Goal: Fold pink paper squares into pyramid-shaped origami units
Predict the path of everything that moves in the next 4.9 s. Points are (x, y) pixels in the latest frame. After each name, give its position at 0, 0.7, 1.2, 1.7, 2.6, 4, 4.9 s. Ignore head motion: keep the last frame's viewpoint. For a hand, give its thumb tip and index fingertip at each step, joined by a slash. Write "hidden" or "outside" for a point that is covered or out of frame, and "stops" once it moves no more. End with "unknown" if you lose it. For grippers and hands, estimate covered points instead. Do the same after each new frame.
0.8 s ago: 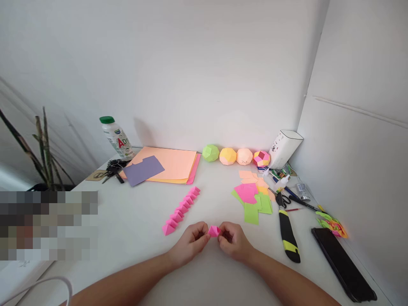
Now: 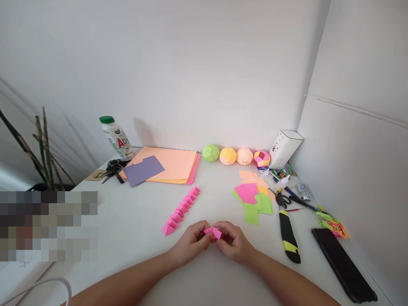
left hand: (214, 234)/(210, 241) (213, 229)/(213, 239) (214, 239)/(217, 230) (214, 240)/(217, 226) (215, 243)/(220, 229) (213, 236)/(217, 228) (210, 233)/(216, 225)
right hand: (219, 243)/(212, 228) (218, 239)/(212, 239) (216, 242)/(210, 244) (215, 237)/(212, 239) (215, 242)/(220, 245) (222, 239)/(224, 241) (219, 230)/(214, 231)

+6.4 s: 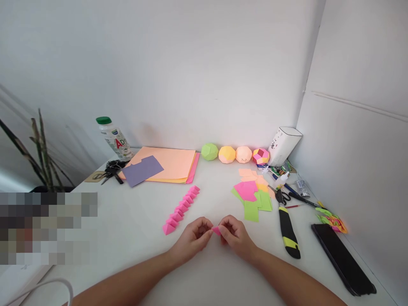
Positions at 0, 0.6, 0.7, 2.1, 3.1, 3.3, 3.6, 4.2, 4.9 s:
folded pink origami unit: (216, 229) (215, 227) (215, 227) (213, 224) (217, 218) (216, 215) (208, 191) (209, 187) (208, 186)
left hand: (214, 230)/(211, 233) (211, 224)/(208, 231) (211, 223)/(208, 230) (209, 219)/(210, 218) (213, 236)/(218, 239) (221, 270)/(230, 248) (221, 275)/(230, 245) (221, 276)/(231, 245) (219, 270)/(231, 246)
right hand: (219, 226)/(222, 231) (218, 226)/(221, 229) (218, 226)/(219, 229) (218, 227)/(213, 230) (223, 218)/(222, 221) (222, 214)/(222, 217) (213, 189)/(213, 191) (214, 184)/(213, 183) (246, 195)/(248, 190)

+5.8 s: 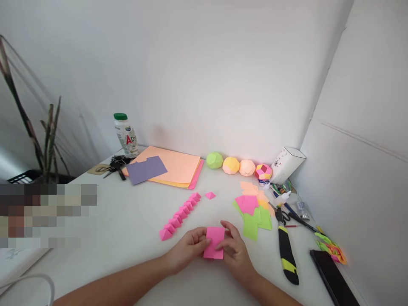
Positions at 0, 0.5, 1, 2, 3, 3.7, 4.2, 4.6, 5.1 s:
left hand: (214, 237)/(218, 239) (213, 238)/(214, 252) (215, 244)/(215, 248) (214, 241)/(214, 248) (215, 245)/(214, 251) (216, 245)/(212, 253) (217, 247)/(212, 257) (217, 247)/(212, 259) (215, 248)/(207, 260)
right hand: (219, 248)/(213, 253) (217, 244)/(215, 246) (216, 242)/(216, 235) (215, 240)/(216, 246) (215, 241)/(216, 247) (217, 238)/(218, 244) (217, 237)/(218, 245) (213, 248)/(212, 249) (219, 253)/(217, 252)

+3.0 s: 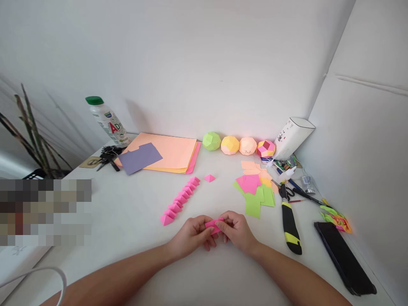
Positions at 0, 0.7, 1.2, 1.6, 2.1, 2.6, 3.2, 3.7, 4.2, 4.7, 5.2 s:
pink paper square: (214, 225) (215, 224) (215, 224) (215, 222) (213, 221) (214, 223) (217, 219) (216, 220) (213, 221) (214, 218) (215, 217)
left hand: (217, 226)/(217, 230) (218, 225)/(215, 233) (219, 228)/(215, 236) (219, 228)/(215, 238) (217, 229)/(209, 239) (217, 232)/(213, 238) (208, 212)/(208, 221) (213, 222)/(212, 220) (214, 215)/(211, 223) (217, 217)/(212, 226) (219, 225)/(215, 229)
right hand: (217, 222)/(218, 227) (219, 219)/(221, 224) (218, 218)/(221, 224) (215, 229)/(215, 229) (222, 231)/(220, 231) (216, 233)/(213, 233) (218, 223)/(216, 226) (219, 224)/(214, 225) (221, 228)/(218, 215) (216, 225)/(213, 228) (219, 222)/(220, 227)

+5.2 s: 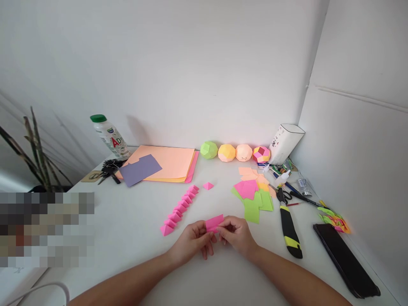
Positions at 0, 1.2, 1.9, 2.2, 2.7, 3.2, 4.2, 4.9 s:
left hand: (218, 231)/(214, 236) (216, 228)/(213, 234) (217, 229)/(213, 236) (217, 231)/(211, 238) (216, 236)/(212, 238) (217, 232)/(212, 237) (209, 218)/(206, 227) (219, 231)/(215, 232)
right hand: (218, 228)/(219, 234) (218, 225)/(219, 225) (216, 226)/(217, 233) (215, 230)/(217, 234) (220, 235)/(219, 235) (215, 233)/(214, 234) (218, 235)/(217, 240) (213, 230)/(220, 234)

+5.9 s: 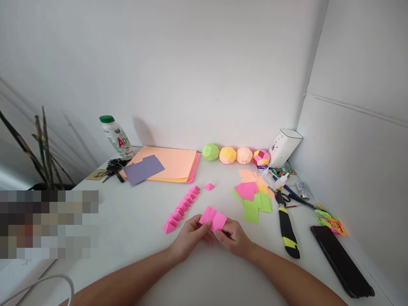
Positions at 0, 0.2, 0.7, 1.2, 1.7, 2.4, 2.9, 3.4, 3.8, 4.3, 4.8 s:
left hand: (213, 220)/(213, 224) (212, 222)/(208, 226) (213, 219)/(211, 231) (215, 225)/(217, 227) (216, 224)/(217, 228) (217, 225)/(216, 231) (217, 225)/(216, 231) (216, 224)/(214, 231) (215, 223)/(215, 228) (217, 226)/(213, 234) (217, 233)/(213, 237)
right hand: (217, 231)/(220, 240) (222, 234)/(219, 223) (218, 232)/(210, 232) (217, 227)/(215, 233) (216, 227)/(217, 228) (217, 225)/(219, 227) (217, 224)/(219, 227) (217, 224)/(220, 226) (216, 224)/(217, 229) (217, 225)/(216, 230) (219, 234)/(218, 233)

